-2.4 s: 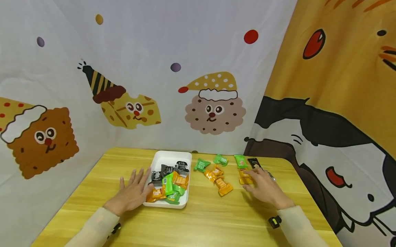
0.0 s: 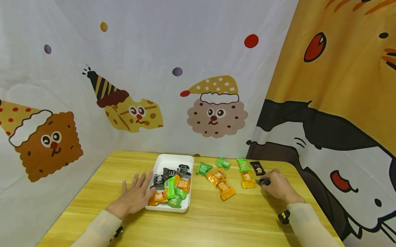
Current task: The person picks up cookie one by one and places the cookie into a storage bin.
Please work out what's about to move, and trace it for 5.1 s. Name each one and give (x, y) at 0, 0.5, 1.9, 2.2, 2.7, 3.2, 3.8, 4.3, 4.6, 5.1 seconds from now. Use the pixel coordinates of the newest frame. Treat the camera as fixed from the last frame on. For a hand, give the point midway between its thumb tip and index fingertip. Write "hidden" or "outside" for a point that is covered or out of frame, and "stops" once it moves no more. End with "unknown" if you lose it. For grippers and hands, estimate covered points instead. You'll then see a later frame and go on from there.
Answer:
black cookie packet: (264, 182) (264, 182) (259, 179) (251, 178) (237, 176) (223, 173) (202, 167) (183, 165) (178, 167) (176, 164)
right hand: (264, 184) (263, 184) (257, 181) (249, 180) (236, 177) (221, 174) (200, 168) (181, 166) (176, 167) (172, 165)

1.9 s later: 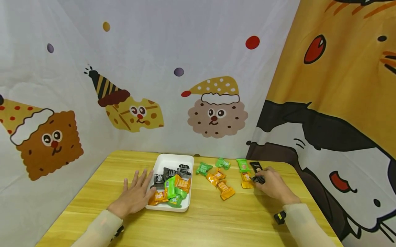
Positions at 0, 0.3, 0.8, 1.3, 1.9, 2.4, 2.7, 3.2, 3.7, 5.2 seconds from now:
black cookie packet: (259, 179) (251, 178) (237, 176) (223, 173) (202, 167) (183, 165) (178, 167) (176, 164) (180, 163) (180, 163)
right hand: (257, 181) (249, 180) (236, 177) (221, 174) (200, 168) (181, 166) (176, 167) (172, 164) (181, 165) (231, 176)

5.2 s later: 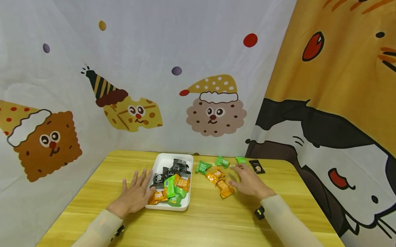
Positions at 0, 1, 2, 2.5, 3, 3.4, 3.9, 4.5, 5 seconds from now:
yellow-orange cookie packet: hidden (245, 176) (244, 177) (244, 177) (245, 177) (244, 176) (238, 174) (226, 171) (212, 171)
right hand: (231, 175) (242, 178) (242, 178) (242, 178) (242, 178) (241, 178) (234, 175) (222, 173) (208, 173)

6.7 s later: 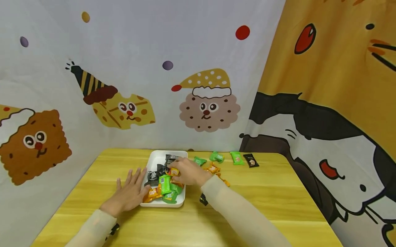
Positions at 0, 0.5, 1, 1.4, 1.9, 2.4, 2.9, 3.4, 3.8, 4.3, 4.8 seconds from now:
right hand: (171, 173) (178, 174) (195, 171) (217, 165) (236, 161) (243, 160) (247, 160) (248, 162) (248, 163) stops

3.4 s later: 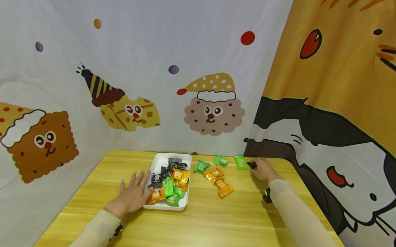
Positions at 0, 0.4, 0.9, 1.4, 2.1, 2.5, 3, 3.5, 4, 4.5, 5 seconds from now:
black cookie packet with a picture: (252, 165) (252, 166) (253, 167) (251, 168) (247, 166) (243, 164) (234, 163) (223, 162) (207, 161) (189, 160) (172, 163)
right hand: (252, 167) (252, 167) (254, 170) (253, 170) (248, 168) (245, 167) (235, 165) (224, 165) (207, 163) (190, 163) (174, 164)

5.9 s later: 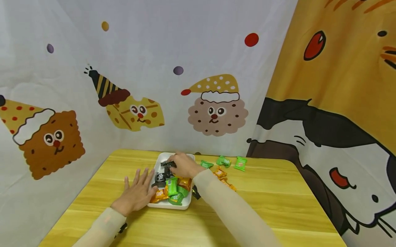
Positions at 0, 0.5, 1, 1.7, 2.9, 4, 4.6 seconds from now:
right hand: (169, 166) (182, 169) (201, 173) (219, 182) (225, 186) stops

